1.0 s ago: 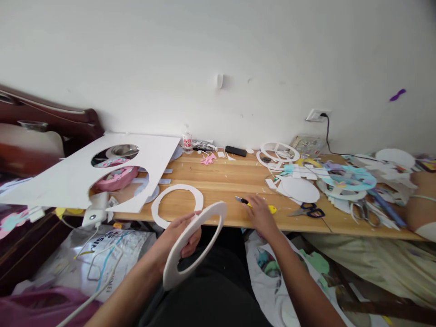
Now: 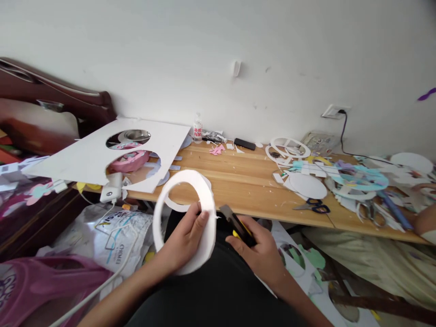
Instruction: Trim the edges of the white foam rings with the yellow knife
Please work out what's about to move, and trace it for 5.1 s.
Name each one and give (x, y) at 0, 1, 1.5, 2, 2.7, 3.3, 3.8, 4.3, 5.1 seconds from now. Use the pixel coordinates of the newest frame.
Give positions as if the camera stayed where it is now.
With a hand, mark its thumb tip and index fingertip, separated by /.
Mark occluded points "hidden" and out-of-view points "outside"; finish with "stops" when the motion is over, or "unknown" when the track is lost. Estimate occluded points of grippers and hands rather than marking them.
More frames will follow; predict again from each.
white foam ring: (190, 222) (186, 220) (193, 224) (197, 222) (202, 223) (207, 227) (207, 230) (206, 227) (209, 227)
yellow utility knife: (238, 227) (264, 223) (245, 239) (240, 241) (248, 238) (247, 243) (245, 244) (246, 242) (245, 237)
right hand: (229, 238)/(230, 225) (253, 220)/(254, 218) (248, 234)/(236, 220) (231, 246)/(234, 227) (239, 240)/(241, 225) (239, 244)/(240, 227) (237, 246)/(239, 228) (238, 244)/(240, 226) (235, 241)/(236, 222)

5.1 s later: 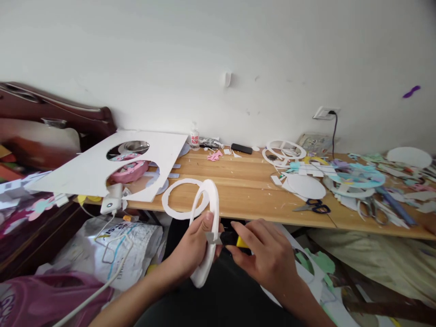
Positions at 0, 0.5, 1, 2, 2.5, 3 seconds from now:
white foam ring: (205, 232) (201, 231) (198, 228) (192, 231) (199, 227) (195, 227)
yellow utility knife: (239, 240) (232, 234) (231, 225) (246, 225) (233, 220) (230, 228)
left hand: (211, 210)/(217, 234) (207, 211)/(215, 229) (205, 211)/(213, 227) (207, 204)/(213, 223) (202, 204)/(209, 226) (202, 212)/(207, 228)
right hand: (231, 244)/(232, 226) (225, 238)/(225, 220) (224, 230)/(226, 214) (240, 231)/(240, 213) (223, 228)/(232, 219) (218, 239)/(231, 224)

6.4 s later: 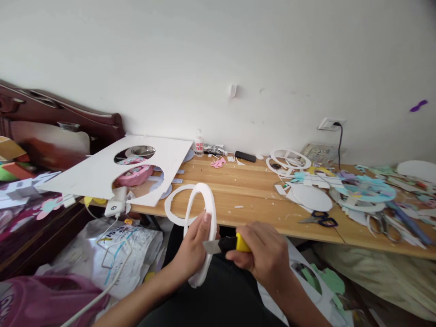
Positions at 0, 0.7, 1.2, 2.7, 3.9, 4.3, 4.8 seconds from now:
white foam ring: (200, 233) (202, 234) (202, 234) (198, 225) (200, 228) stops
yellow utility knife: (239, 243) (239, 237) (242, 238) (226, 226) (230, 231) (237, 226) (235, 229)
left hand: (210, 214)/(214, 231) (209, 221)/(213, 238) (208, 224)/(213, 242) (199, 209)/(207, 227) (203, 211)/(210, 235) (201, 212)/(206, 238) (204, 219)/(207, 242)
right hand: (231, 257)/(237, 238) (228, 246)/(239, 234) (231, 244)/(242, 233) (213, 238)/(220, 213) (217, 240)/(224, 215) (222, 233)/(230, 212) (223, 235)/(230, 212)

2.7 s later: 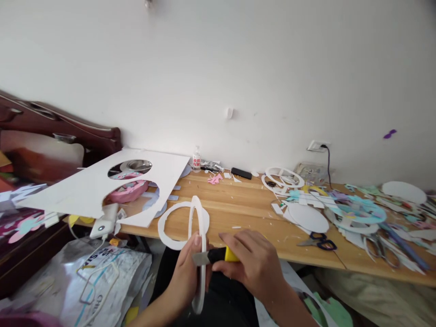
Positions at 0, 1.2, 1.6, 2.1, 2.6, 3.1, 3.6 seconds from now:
yellow utility knife: (228, 254) (231, 260) (238, 254) (237, 257) (244, 259) (224, 271) (226, 268)
left hand: (199, 234)/(207, 255) (203, 237)/(209, 265) (201, 238)/(205, 268) (203, 246)/(206, 273) (204, 250)/(208, 277) (202, 236)/(209, 260) (201, 239)/(206, 261)
right hand: (214, 270)/(220, 238) (218, 272)/(224, 241) (223, 263)/(230, 237) (224, 265)/(231, 238) (230, 267)/(235, 238) (213, 288)/(218, 247) (214, 281)/(220, 245)

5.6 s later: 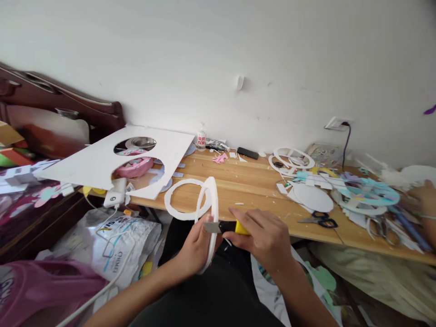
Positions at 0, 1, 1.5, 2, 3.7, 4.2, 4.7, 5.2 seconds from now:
white foam ring: (207, 224) (205, 223) (205, 224) (205, 224) (196, 229) (202, 227) stops
yellow utility knife: (238, 227) (243, 226) (244, 227) (248, 222) (237, 239) (243, 232) (239, 237) (237, 239)
left hand: (211, 215)/(217, 232) (209, 222)/(215, 239) (209, 222)/(216, 238) (206, 226)/(213, 245) (203, 216)/(209, 238) (203, 218)/(211, 237) (207, 223)/(213, 240) (210, 225)/(213, 243)
right hand: (226, 233)/(231, 210) (231, 232)/(236, 210) (231, 234)/(236, 212) (235, 226)/(240, 208) (223, 251)/(229, 222) (228, 241)/(235, 216) (224, 244)/(232, 219) (225, 247)/(232, 218)

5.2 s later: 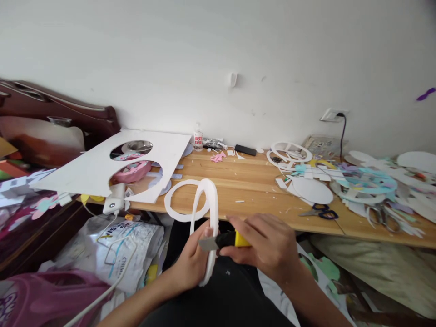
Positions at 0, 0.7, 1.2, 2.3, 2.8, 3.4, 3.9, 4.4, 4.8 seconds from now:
yellow utility knife: (238, 239) (241, 236) (247, 221) (230, 234) (234, 230) (240, 225) (237, 228) (241, 223) (245, 219)
left hand: (210, 227)/(214, 244) (209, 236)/(219, 253) (206, 230)/(210, 251) unknown
right hand: (227, 248)/(232, 218) (230, 247)/(235, 217) (238, 221)/(244, 205) (220, 242)/(226, 216) (222, 240)/(228, 214) (226, 232)/(232, 209) (225, 236)/(229, 210) (230, 232)/(233, 208) (234, 224)/(237, 203)

